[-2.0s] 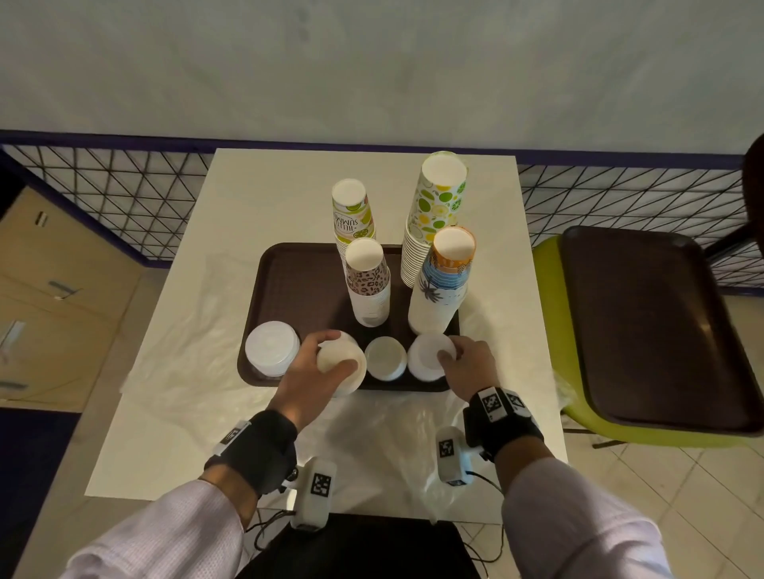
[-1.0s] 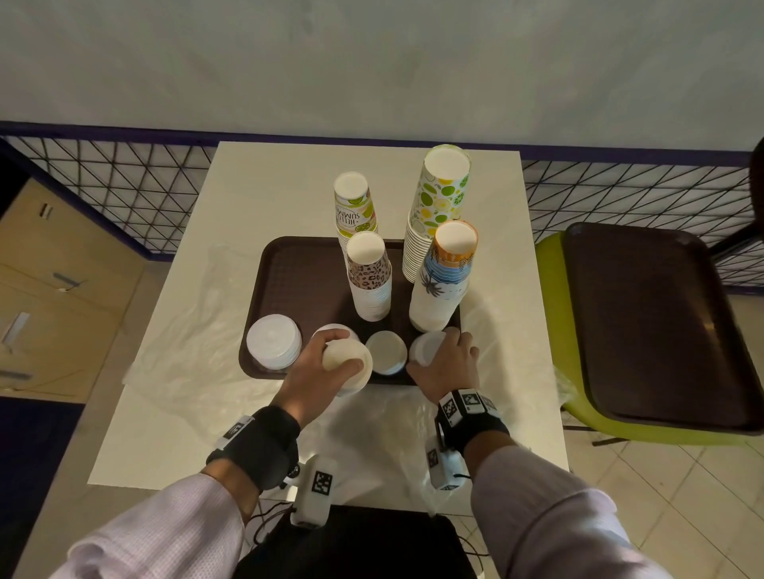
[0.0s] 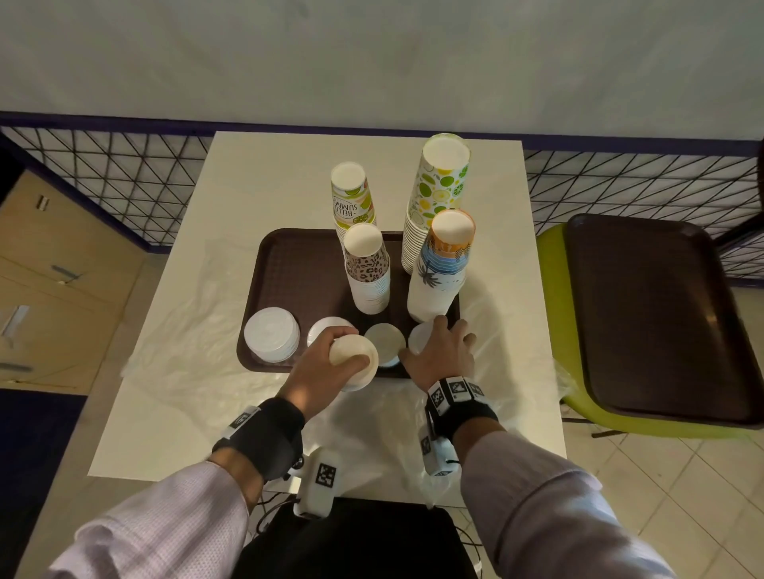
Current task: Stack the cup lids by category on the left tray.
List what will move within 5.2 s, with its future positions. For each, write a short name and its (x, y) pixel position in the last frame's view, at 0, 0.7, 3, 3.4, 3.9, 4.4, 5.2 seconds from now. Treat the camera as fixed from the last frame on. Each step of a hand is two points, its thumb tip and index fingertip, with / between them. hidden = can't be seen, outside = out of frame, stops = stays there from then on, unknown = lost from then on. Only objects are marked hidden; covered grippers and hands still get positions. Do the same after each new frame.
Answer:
bunch of cream cup lids: (353, 361) (355, 361) (371, 344) (373, 346) (372, 345) (373, 343) hidden
left hand: (365, 357)/(354, 331) (367, 357)/(357, 333) (368, 358)/(368, 359) (376, 352)/(369, 352) (378, 352)/(369, 356) (379, 350)/(363, 351) (311, 319)/(299, 298)
right hand: (399, 354)/(435, 328) (412, 337)/(440, 325) (375, 331)/(378, 321) (383, 331)/(377, 321) (382, 340)/(375, 321) (383, 344)/(383, 316) (372, 289)/(371, 243)

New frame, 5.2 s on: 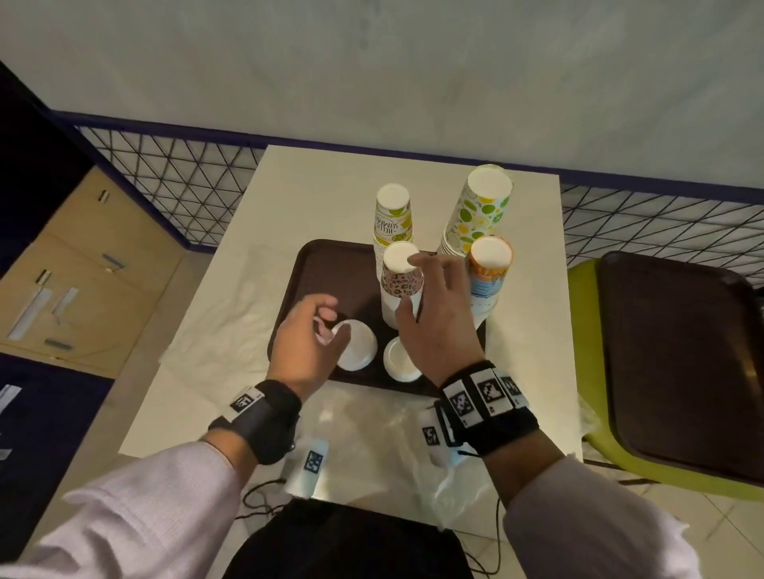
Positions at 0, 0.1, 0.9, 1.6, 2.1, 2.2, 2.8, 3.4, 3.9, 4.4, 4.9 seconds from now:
leopard-print paper cup stack: (399, 283) (399, 283) (356, 270) (310, 251) (279, 231) (279, 229) (234, 195) (234, 195) (234, 195) (234, 195) (301, 248)
fruit-print lettered paper cup stack: (393, 218) (393, 218) (393, 218) (381, 236) (381, 237) (377, 238) (365, 234) (380, 249) (369, 247) (364, 242) (359, 237)
blue and orange palm-print cup stack: (486, 277) (486, 277) (486, 277) (486, 277) (486, 277) (486, 277) (486, 277) (454, 289) (435, 283) (411, 263) (409, 261)
left hand: (345, 327)/(336, 306) (349, 311)/(338, 280) (372, 270)/(361, 255) (332, 256)/(315, 232) (312, 243)/(294, 214) (313, 242)/(295, 213) (342, 212)/(313, 158) (391, 238)/(398, 189) (369, 224)/(381, 189) (375, 232)/(373, 170) (315, 240)/(323, 197)
right hand: (408, 304)/(412, 260) (396, 284)/(407, 235) (364, 255)/(379, 238) (372, 217)/(393, 166) (377, 225)/(391, 185) (373, 226)/(389, 186) (400, 244)/(390, 210) (458, 264)/(487, 218) (432, 278)/(443, 228) (403, 261)/(428, 197) (412, 265)/(423, 204)

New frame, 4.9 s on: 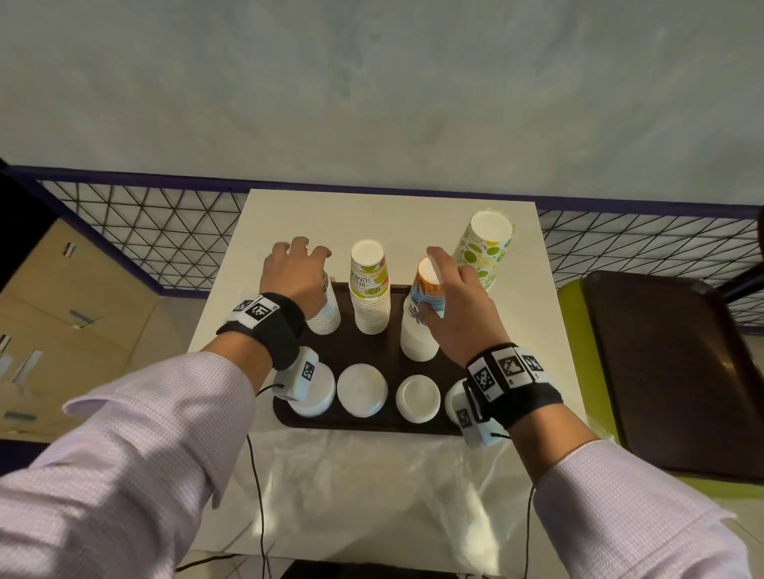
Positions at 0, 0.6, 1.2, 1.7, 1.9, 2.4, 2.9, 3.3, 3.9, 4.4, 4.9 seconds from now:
leopard-print paper cup stack: (321, 308) (303, 269) (303, 269) (303, 269) (303, 269) (303, 269) (303, 269) (303, 269) (303, 269) (319, 303) (317, 310)
fruit-print lettered paper cup stack: (370, 286) (366, 296) (380, 319) (380, 319) (380, 319) (380, 319) (368, 300) (365, 304) (361, 300) (357, 304) (356, 305)
blue and orange palm-print cup stack: (424, 308) (408, 287) (420, 287) (425, 288) (425, 294) (422, 299) (419, 295) (408, 298) (407, 302) (413, 287) (413, 287)
green and yellow lemon-print cup stack: (482, 248) (482, 248) (482, 248) (475, 277) (476, 288) (478, 295) (475, 283) stops
left hand: (321, 290)/(325, 246) (365, 283)/(376, 245) (437, 282)/(436, 223) (429, 275)/(442, 230) (426, 278)/(447, 232) (421, 282)/(446, 233) (365, 293)/(370, 229) (361, 296)/(372, 239) (329, 291)/(319, 208) (322, 294)/(321, 246) (319, 302)/(328, 249)
right hand: (425, 309)/(432, 251) (410, 280)/(418, 228) (484, 243)/(518, 187) (465, 263)/(491, 213) (469, 276)/(493, 226) (472, 283)/(499, 230) (432, 266)/(445, 207) (417, 276)/(402, 241) (415, 275)/(410, 240) (363, 287)/(348, 252) (358, 284)/(349, 247)

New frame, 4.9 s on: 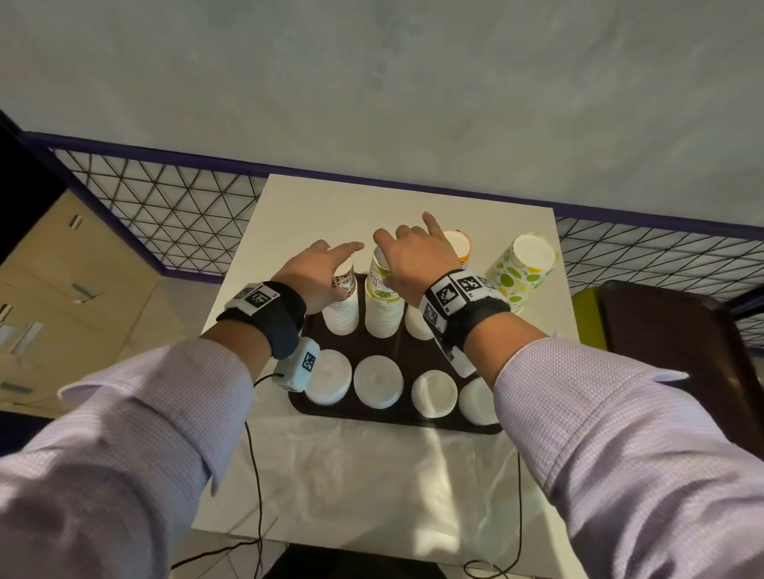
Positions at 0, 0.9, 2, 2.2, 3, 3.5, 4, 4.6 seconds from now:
large white lid stack: (327, 377) (327, 377) (326, 384) (319, 383) (408, 366) (493, 379) (503, 386) (502, 379)
left hand: (345, 291)/(358, 238) (323, 373)/(306, 347) (336, 399)/(311, 372) (330, 400)/(312, 369) (425, 380)/(411, 348) (396, 371)/(388, 340) (392, 391)/(362, 354) (398, 377)/(364, 355)
right hand: (389, 275)/(382, 237) (404, 395)/(396, 382) (324, 421)/(329, 403) (328, 424)/(327, 403) (406, 349)/(414, 344) (499, 362)/(498, 358) (510, 368)/(511, 366) (512, 366)/(505, 360)

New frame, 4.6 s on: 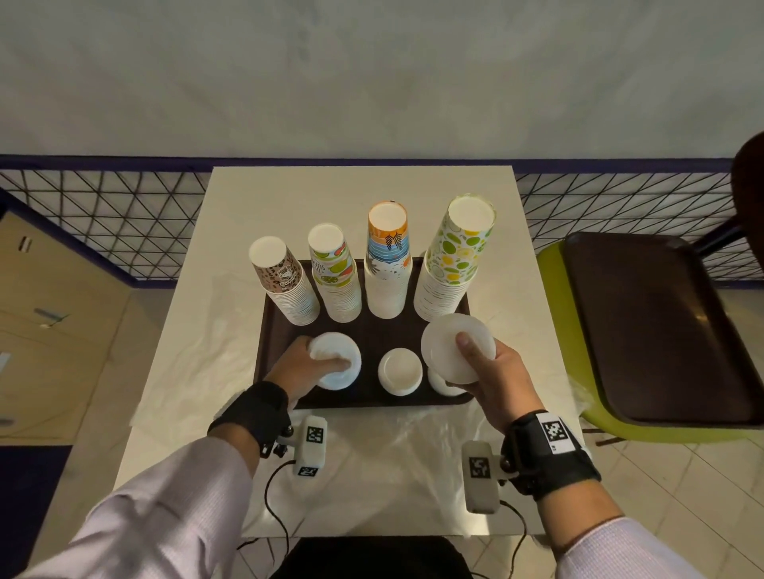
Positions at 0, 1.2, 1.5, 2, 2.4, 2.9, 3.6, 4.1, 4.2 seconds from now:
large white lid stack: (458, 349) (434, 338) (454, 325) (496, 329) (505, 341) (490, 337) (483, 338) (475, 338) (475, 336)
wide white lid stack: (334, 359) (396, 311) (421, 321) (461, 325) (472, 334) (457, 331) (449, 334) (441, 334) (440, 332)
small cream lid stack: (400, 371) (400, 371) (400, 371) (406, 367) (407, 370) (350, 357) (349, 356) (309, 356) (310, 356)
left hand: (355, 361)/(325, 342) (412, 331)/(390, 296) (432, 337)/(419, 300) (431, 389)/(416, 326) (417, 397)/(409, 348) (360, 381)/(347, 336) (359, 382)/(346, 336) (329, 375)/(305, 326) (338, 372)/(309, 320)
right hand: (460, 335)/(457, 329) (431, 328)/(411, 311) (454, 310)/(433, 299) (502, 315)/(476, 301) (508, 331)/(488, 317) (489, 327)/(478, 312) (482, 330)/(471, 313) (476, 328)/(466, 313) (476, 326)/(468, 312)

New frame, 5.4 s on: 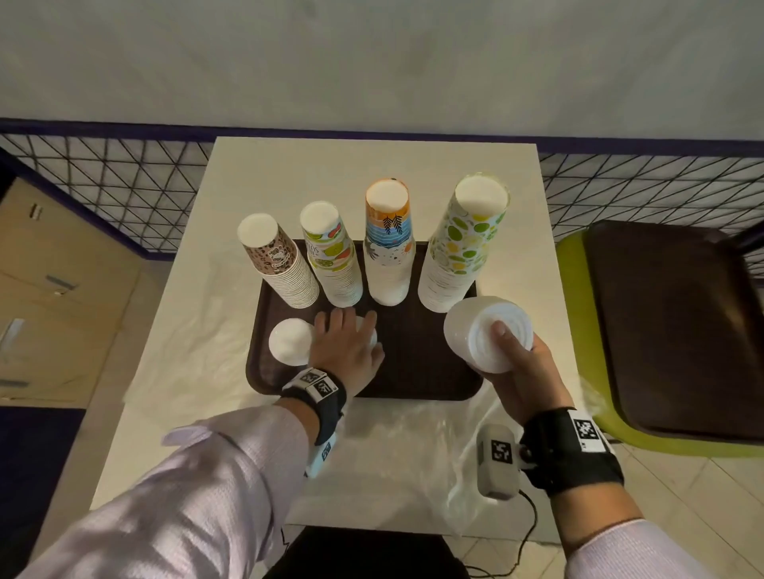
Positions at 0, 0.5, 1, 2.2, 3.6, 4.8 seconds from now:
large white lid stack: (493, 335) (479, 337) (462, 357) (440, 341) (446, 337) (446, 337)
wide white lid stack: (457, 328) (443, 331) (428, 353) (385, 369) (400, 351) (395, 368)
translucent white lid stack: (363, 335) (343, 337) stops
left hand: (380, 346)/(368, 313) (412, 334)/(408, 295) (431, 332)/(432, 323) (359, 360)/(361, 351) (390, 345)/(386, 325) (319, 359)/(307, 320)
right hand: (495, 326)/(489, 311) (479, 325)/(470, 314) (464, 339)/(441, 331) (427, 335)/(447, 323) (414, 339)/(416, 321) (403, 361)/(410, 349)

